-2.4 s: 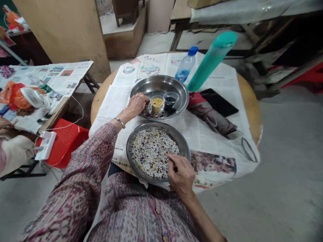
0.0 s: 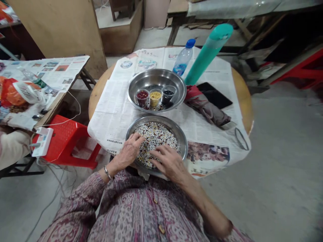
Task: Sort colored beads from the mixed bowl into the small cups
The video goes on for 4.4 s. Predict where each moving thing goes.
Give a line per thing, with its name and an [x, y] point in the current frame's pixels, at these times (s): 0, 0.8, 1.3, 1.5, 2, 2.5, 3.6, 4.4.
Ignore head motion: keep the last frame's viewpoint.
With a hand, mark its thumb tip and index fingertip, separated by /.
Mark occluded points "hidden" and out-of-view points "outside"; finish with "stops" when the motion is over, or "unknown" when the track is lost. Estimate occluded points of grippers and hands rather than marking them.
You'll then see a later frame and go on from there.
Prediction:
left hand: [137, 143]/[145, 142] [149, 143]/[154, 141] [150, 160]/[153, 150] [150, 147]/[156, 143] [153, 138]/[156, 131] [149, 162]/[152, 163] [150, 149]/[155, 147] [158, 148]/[162, 147]
right hand: [151, 158]/[150, 154] [158, 142]/[154, 139] [161, 156]/[157, 147] [160, 145]/[154, 141] [159, 136]/[158, 131] [160, 160]/[155, 160] [160, 149]/[154, 145] [169, 149]/[168, 151]

